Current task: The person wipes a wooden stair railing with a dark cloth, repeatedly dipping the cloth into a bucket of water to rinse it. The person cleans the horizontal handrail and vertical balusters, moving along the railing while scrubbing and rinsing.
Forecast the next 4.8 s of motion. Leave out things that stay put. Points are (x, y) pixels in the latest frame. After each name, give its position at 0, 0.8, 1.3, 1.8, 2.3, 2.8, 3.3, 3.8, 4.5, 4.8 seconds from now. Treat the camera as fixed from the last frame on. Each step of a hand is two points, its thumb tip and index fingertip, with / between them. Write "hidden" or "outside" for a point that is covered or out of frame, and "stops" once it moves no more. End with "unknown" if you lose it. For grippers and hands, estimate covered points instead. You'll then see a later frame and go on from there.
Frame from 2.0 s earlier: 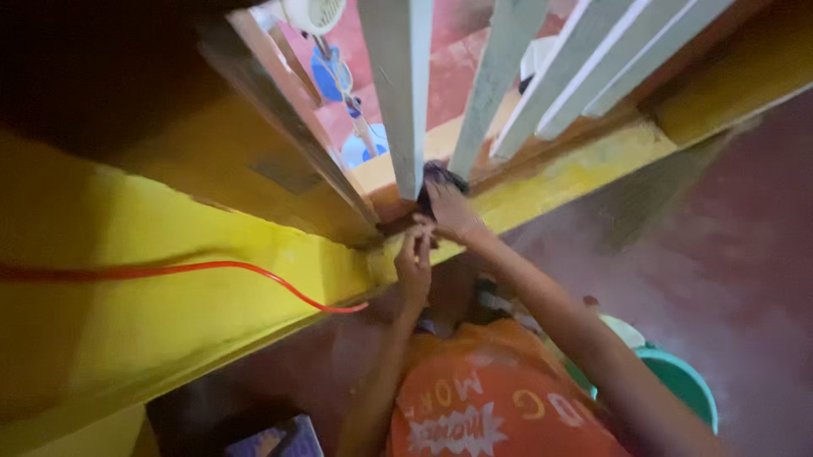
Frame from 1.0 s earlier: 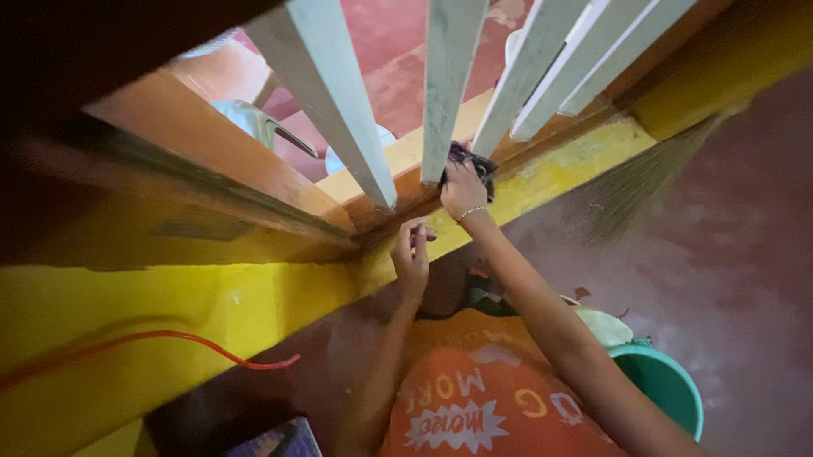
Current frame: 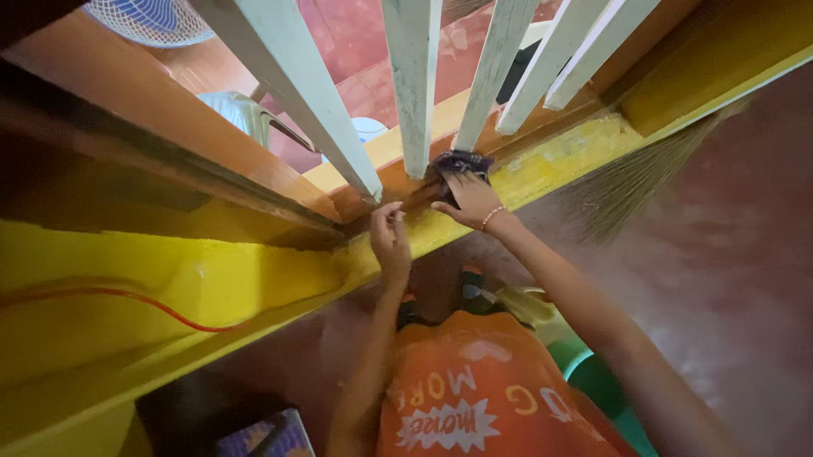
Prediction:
dark cloth: (461, 170) (452, 172) (501, 147) (494, 140) (513, 151) (525, 149) (515, 149) (524, 170) (563, 137) (567, 133)
left hand: (399, 213)/(400, 205) (389, 210)/(392, 205) (418, 212)/(421, 208) (434, 203)/(436, 198) (433, 191)/(436, 185) (468, 177)/(423, 155) (456, 158)/(438, 147) stops
right hand: (428, 202)/(443, 162) (419, 209)/(434, 179) (462, 185)/(483, 143) (455, 187)/(473, 135) (498, 172)/(505, 154) (495, 184)/(501, 132) (500, 189)/(501, 137) (527, 199)/(517, 163) (525, 182)/(551, 118) (531, 175)/(555, 122)

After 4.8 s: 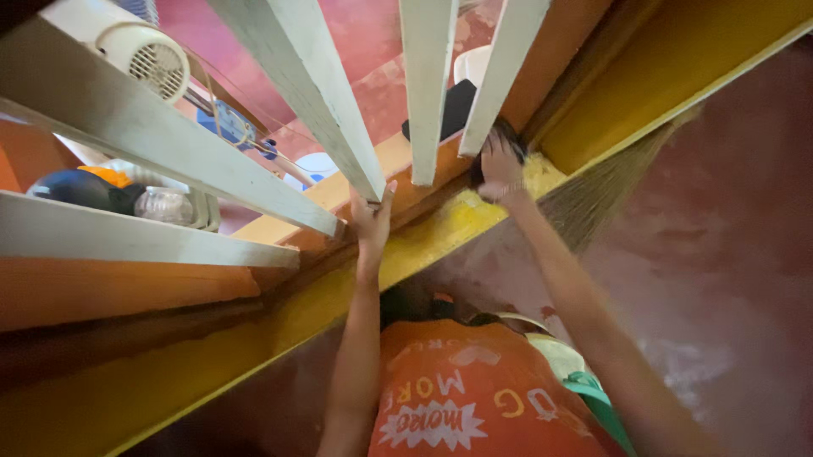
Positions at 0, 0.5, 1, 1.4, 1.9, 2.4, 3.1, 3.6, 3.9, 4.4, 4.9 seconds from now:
dark cloth: (500, 147) (453, 178) (453, 178) (490, 149) (500, 152) (497, 137) (451, 198) (428, 222) outside outside outside
left hand: (392, 187)/(373, 176) (391, 189)/(374, 179) (390, 186)/(372, 177) (391, 186)/(374, 179) (390, 186)/(374, 177) (393, 187)/(374, 178) (389, 185)/(369, 175) (385, 186)/(367, 179) (377, 187)/(362, 178) (386, 191)/(371, 181) (341, 264)/(328, 246)
right hand: (473, 191)/(487, 138) (422, 214)/(436, 158) (440, 206)/(442, 170) (479, 167)/(488, 137) (489, 167)/(490, 130) (491, 171)/(489, 143) (456, 213)/(457, 185) (450, 205)/(437, 187) outside outside outside

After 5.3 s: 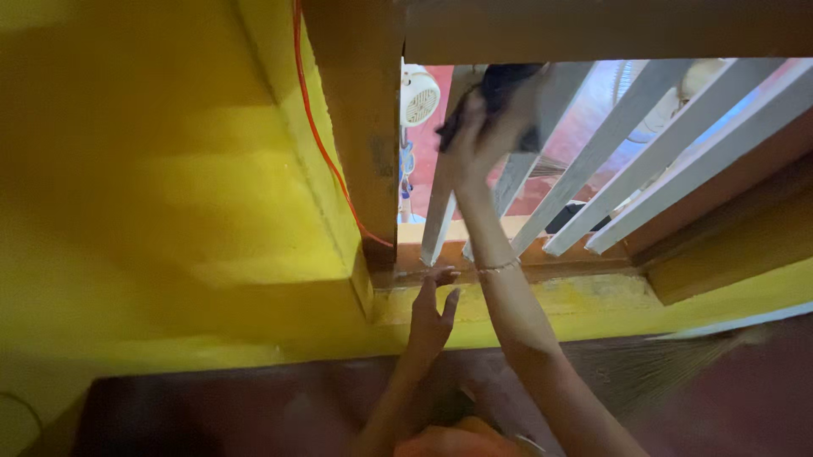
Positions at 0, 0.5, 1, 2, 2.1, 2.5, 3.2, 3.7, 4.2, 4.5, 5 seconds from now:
dark cloth: (493, 102) (445, 137) (492, 373) outside outside outside outside outside outside outside outside
left hand: (456, 292)/(450, 272) (436, 290)/(433, 278) (476, 337)/(474, 326) outside/(554, 454) outside outside outside outside outside outside/(546, 454) outside
right hand: (489, 112)/(521, 91) (447, 138)/(473, 104) (493, 356)/(495, 336) outside outside outside outside outside outside stops

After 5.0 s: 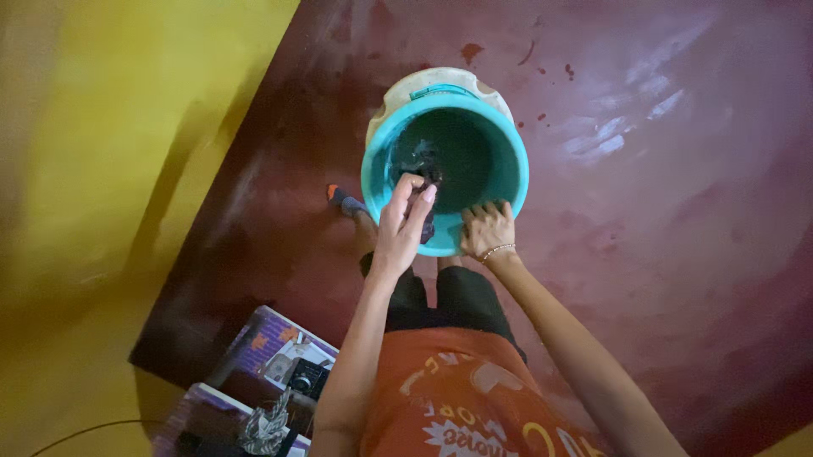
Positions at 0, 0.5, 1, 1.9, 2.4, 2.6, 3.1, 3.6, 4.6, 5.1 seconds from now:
dark cloth: (426, 194) (426, 180) (436, 181) (434, 177) (447, 179) (453, 174) (461, 193) (454, 198) (443, 205) (444, 191)
left hand: (431, 189)/(428, 192) (449, 193)/(444, 178) (441, 198)/(437, 196) (450, 197)/(449, 189) (462, 194)/(453, 193) (462, 191)/(452, 186) (459, 193)/(454, 196) (426, 152)/(423, 165) (423, 207)/(446, 183) (434, 189)/(429, 166)
right hand: (467, 230)/(470, 220) (468, 225)/(471, 219) (465, 226)/(467, 217) (472, 228)/(474, 219) (472, 228)/(476, 213) (476, 226)/(480, 216) (472, 183)/(467, 186) (461, 189)/(443, 200) (441, 236)/(453, 218) (439, 187)/(434, 192)

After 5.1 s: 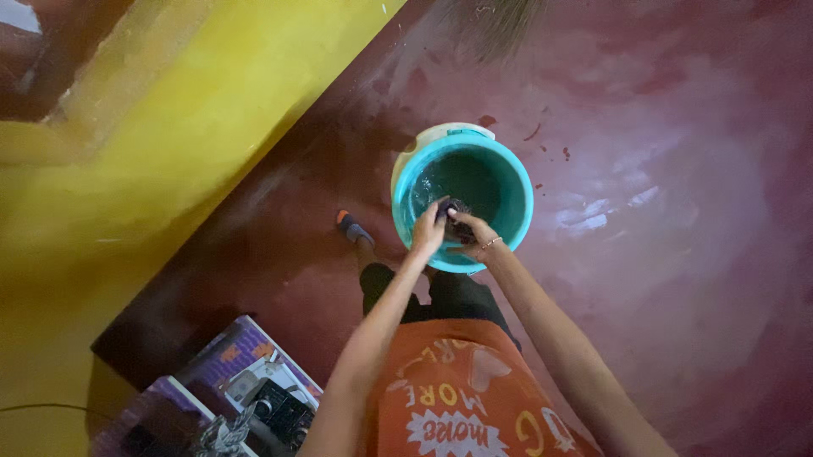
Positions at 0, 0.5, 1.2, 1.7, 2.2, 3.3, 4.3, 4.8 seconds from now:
dark cloth: (455, 218) (453, 226) (452, 225) (461, 219) (460, 222) (478, 219) (11, 133) outside
left hand: (446, 216)/(445, 197) (433, 228)/(469, 199) (447, 234)/(446, 226) (438, 230)/(471, 208) (451, 219)/(449, 213) (468, 223)/(454, 200) outside outside
right hand: (454, 213)/(447, 217) (450, 225)/(447, 225) (454, 231)/(454, 218) (463, 232)/(475, 227) (451, 236)/(462, 223) (475, 223)/(496, 202) (107, 138)/(86, 70) outside

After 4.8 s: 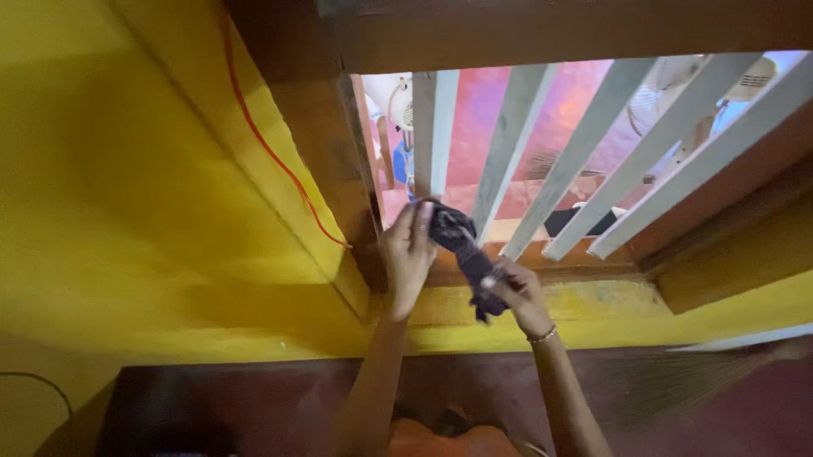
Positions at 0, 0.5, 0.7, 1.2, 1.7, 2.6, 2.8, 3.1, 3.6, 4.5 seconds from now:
dark cloth: (465, 250) (419, 127) (406, 126) (398, 158) (425, 162) (422, 160) (416, 162) (420, 163) (427, 220) (396, 159)
left hand: (429, 216)/(437, 207) (382, 212)/(379, 191) (358, 212)/(354, 193) (367, 215)/(363, 194) (381, 237)/(370, 214) (388, 237)/(380, 216) (387, 239)/(380, 215) (388, 238)/(381, 216) (405, 235)/(394, 216) (412, 184)/(408, 148)
right hand: (489, 277)/(493, 269) (412, 120)/(466, 83) (391, 124)/(421, 90) (400, 156)/(408, 135) (408, 166)/(436, 144) (419, 145)/(436, 115) (410, 148)/(418, 123) (419, 142)/(427, 119) (425, 212)/(432, 193) (490, 122)/(511, 95)

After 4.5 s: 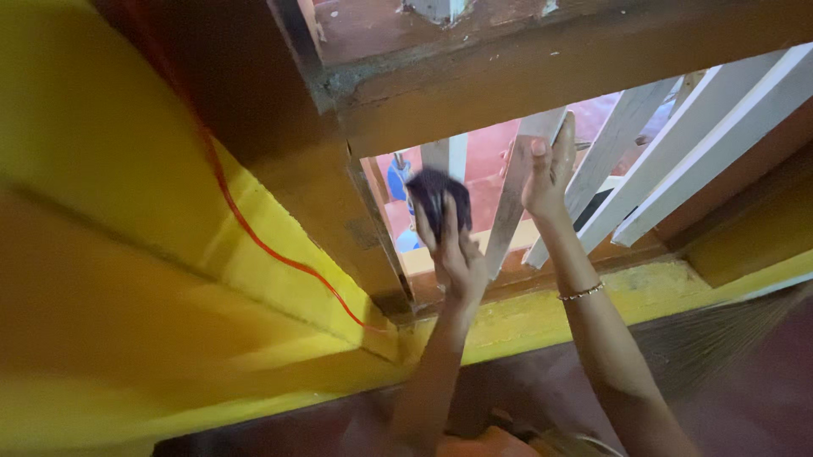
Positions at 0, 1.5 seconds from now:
dark cloth: (438, 201) (432, 178)
left hand: (458, 222)/(453, 187) (451, 203)/(437, 182)

